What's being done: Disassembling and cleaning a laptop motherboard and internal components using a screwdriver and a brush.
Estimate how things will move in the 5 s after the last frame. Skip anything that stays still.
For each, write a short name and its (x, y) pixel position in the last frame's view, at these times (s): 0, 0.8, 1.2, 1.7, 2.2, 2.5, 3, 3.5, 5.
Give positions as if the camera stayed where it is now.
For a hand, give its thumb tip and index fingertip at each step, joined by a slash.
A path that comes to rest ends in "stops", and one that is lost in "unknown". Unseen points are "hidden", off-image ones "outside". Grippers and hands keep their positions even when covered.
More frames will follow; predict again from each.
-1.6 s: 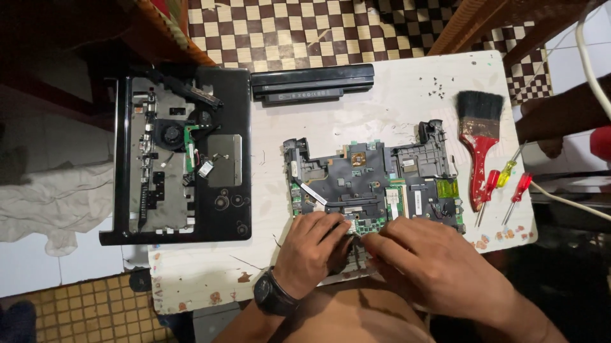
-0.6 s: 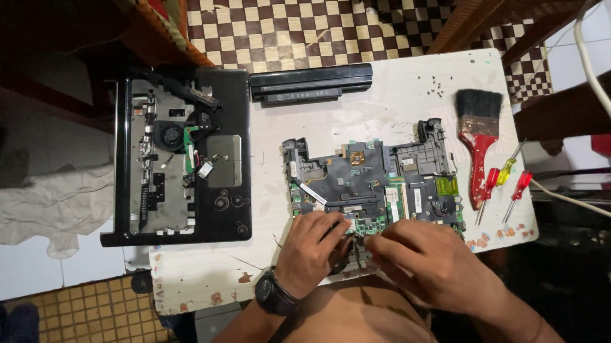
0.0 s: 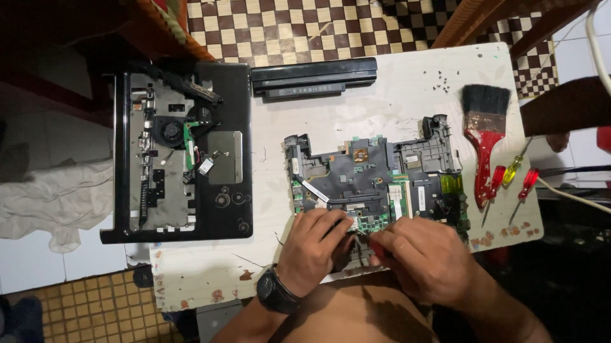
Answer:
screwdriver with thick red handle: (374, 248) (380, 249) (527, 236) (503, 216) (479, 207) (479, 209) (474, 205) (474, 201) (467, 228)
left hand: (342, 229)/(349, 219) (342, 232)/(349, 218) (352, 235)/(349, 221) (352, 240)/(341, 227) (309, 231)/(294, 216) (308, 235)/(292, 220) (306, 238)/(291, 222) (302, 233)/(289, 217) (350, 241)/(345, 223)
right hand: (373, 253)/(373, 238) (374, 260)/(379, 242) (547, 238)/(535, 222) (484, 207)/(480, 203) (457, 200)/(462, 195) (458, 204)/(464, 197) (454, 200)/(459, 194) (451, 197)/(459, 188) (467, 233)/(468, 210)

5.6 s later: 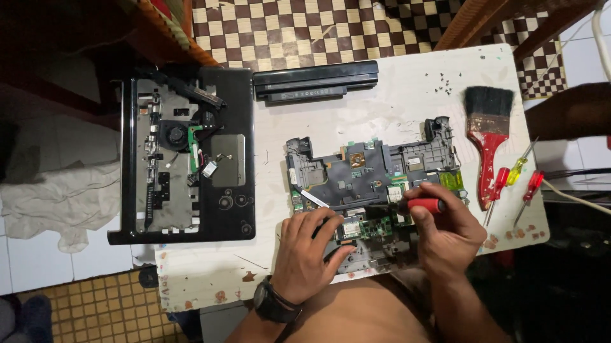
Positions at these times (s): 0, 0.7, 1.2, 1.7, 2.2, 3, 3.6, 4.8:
red-handled paint brush: (488, 134) (488, 134) (488, 134) (487, 139) (518, 144) (398, 224) (398, 240) (478, 141)
screwdriver with thick red handle: (420, 205) (434, 201) (529, 186) (499, 186) (537, 223) (487, 276) (492, 284) (511, 193)
left hand: (353, 246)/(341, 220) (350, 247)/(339, 222) (311, 249)/(300, 233) (324, 259)/(299, 231) (324, 257)/(298, 230) (323, 254)/(300, 230) (320, 254)/(300, 230) (209, 177)/(203, 164)
right hand: (415, 208)/(425, 187) (431, 198)/(437, 179) (512, 176)/(523, 162) (481, 186)/(498, 191) (519, 211)/(521, 205) (449, 279)/(447, 261) (452, 292)/(449, 278) (484, 188)/(500, 175)

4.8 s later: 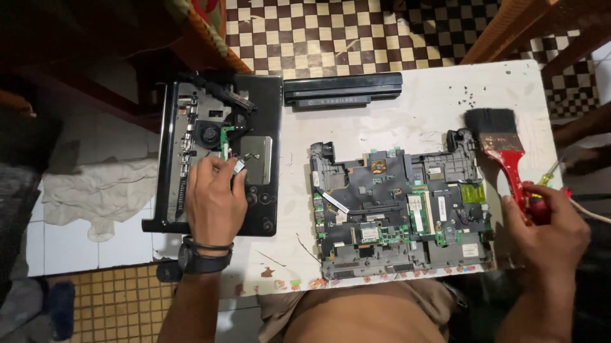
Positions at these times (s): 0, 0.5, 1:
screwdriver with thick red handle: (537, 207) (524, 210) (516, 213)
small white-labelled module with cable: (238, 166) (294, 200) (332, 245)
left hand: (240, 172)/(235, 160) (294, 208)/(292, 195) (350, 238)/(344, 229)
right hand: (509, 200)/(526, 188) (495, 206)/(516, 191) (495, 211)/(512, 192)

